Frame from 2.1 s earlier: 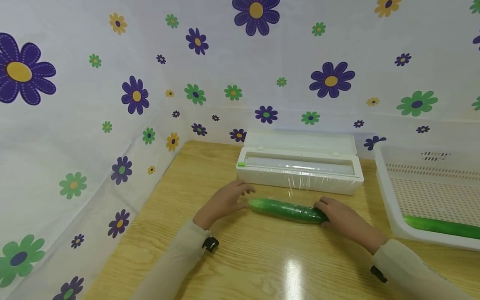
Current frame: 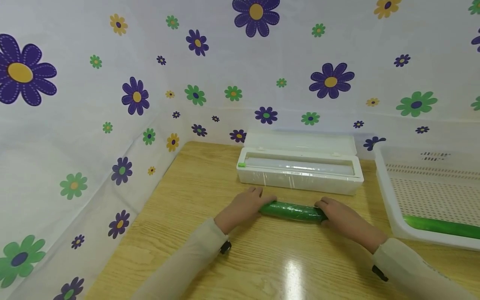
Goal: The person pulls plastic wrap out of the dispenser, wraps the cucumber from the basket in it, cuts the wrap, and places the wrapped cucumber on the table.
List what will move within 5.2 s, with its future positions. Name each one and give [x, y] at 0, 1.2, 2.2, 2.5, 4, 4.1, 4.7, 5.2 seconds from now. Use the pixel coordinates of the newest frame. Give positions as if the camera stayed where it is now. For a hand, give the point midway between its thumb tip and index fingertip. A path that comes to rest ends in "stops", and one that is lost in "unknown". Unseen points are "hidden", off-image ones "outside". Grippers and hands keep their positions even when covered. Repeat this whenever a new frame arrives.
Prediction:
green cucumber: [293, 212] [295, 208] [298, 209] [297, 209] [296, 207] [296, 206] [296, 204] [296, 201]
left hand: [260, 201] [252, 201] [251, 201] [251, 201] [244, 198] [245, 199] [247, 197] [247, 196]
right hand: [306, 211] [317, 210] [327, 208] [324, 207] [317, 206] [317, 206] [319, 208] [318, 203]

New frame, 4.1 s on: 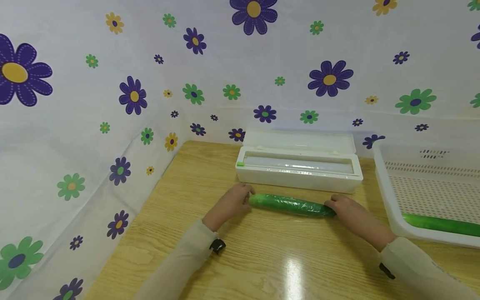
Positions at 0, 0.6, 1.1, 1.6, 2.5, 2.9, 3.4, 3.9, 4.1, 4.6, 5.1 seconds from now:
green cucumber: [295, 205] [295, 203] [295, 200] [295, 198] [296, 195] stops
left hand: [244, 198] [246, 196] [247, 195] [248, 193] [247, 189] [247, 189] [247, 188] [247, 189] [246, 188] [236, 183] [242, 185]

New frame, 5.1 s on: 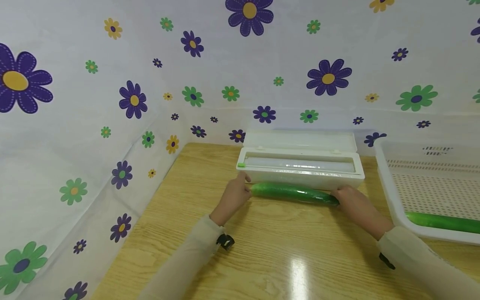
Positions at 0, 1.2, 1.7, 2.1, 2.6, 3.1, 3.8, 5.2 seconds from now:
left hand: [243, 186] [246, 188] [248, 189] [249, 186] stops

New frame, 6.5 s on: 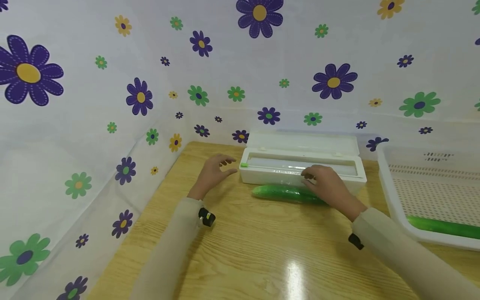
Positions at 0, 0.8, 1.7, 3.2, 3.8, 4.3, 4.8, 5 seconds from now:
small green cutter slider: [244, 165] [244, 165] [248, 165] [303, 170] [327, 173] hidden hidden hidden
left hand: [230, 165] [243, 167] stops
right hand: [289, 178] [238, 165] [239, 166] [291, 170] [313, 171] [316, 173] [337, 173] [338, 173]

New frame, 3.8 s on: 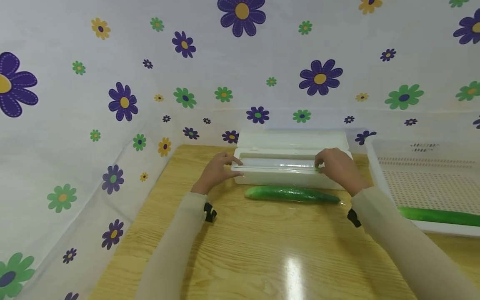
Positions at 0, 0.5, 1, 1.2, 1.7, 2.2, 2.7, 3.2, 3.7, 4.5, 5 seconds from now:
green cucumber: [293, 194] [293, 194] [293, 194] [293, 194] [293, 194] [293, 194] [291, 194] [291, 202] [292, 223] [289, 220] [291, 219]
clear plastic wrap sheet: [294, 182] [294, 182] [294, 182] [294, 182] [294, 182] [294, 182] [293, 184] [292, 190] [291, 210] stops
small green cutter slider: [318, 170] hidden hidden hidden hidden hidden [351, 170] stops
left hand: [235, 169] [234, 169] [235, 169] [234, 169] [234, 169] [235, 168] [235, 167] [236, 165] [238, 189] [258, 216] [257, 214]
right hand: [304, 168] [307, 170] [327, 169] [328, 169] [334, 170] unknown

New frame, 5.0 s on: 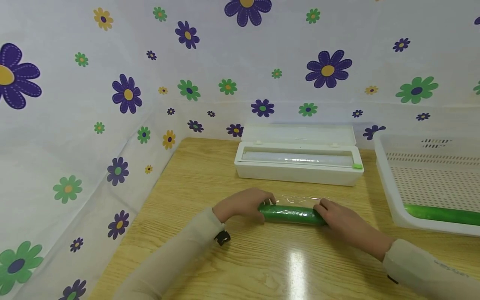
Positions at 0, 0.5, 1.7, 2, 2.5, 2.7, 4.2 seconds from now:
green cucumber: [294, 214] [295, 213] [300, 209] [302, 209] [303, 206] [303, 204] [303, 201]
left hand: [260, 209] [260, 208] [260, 202] [265, 202] [265, 198] stops
right hand: [306, 214] [307, 212] [325, 204] stops

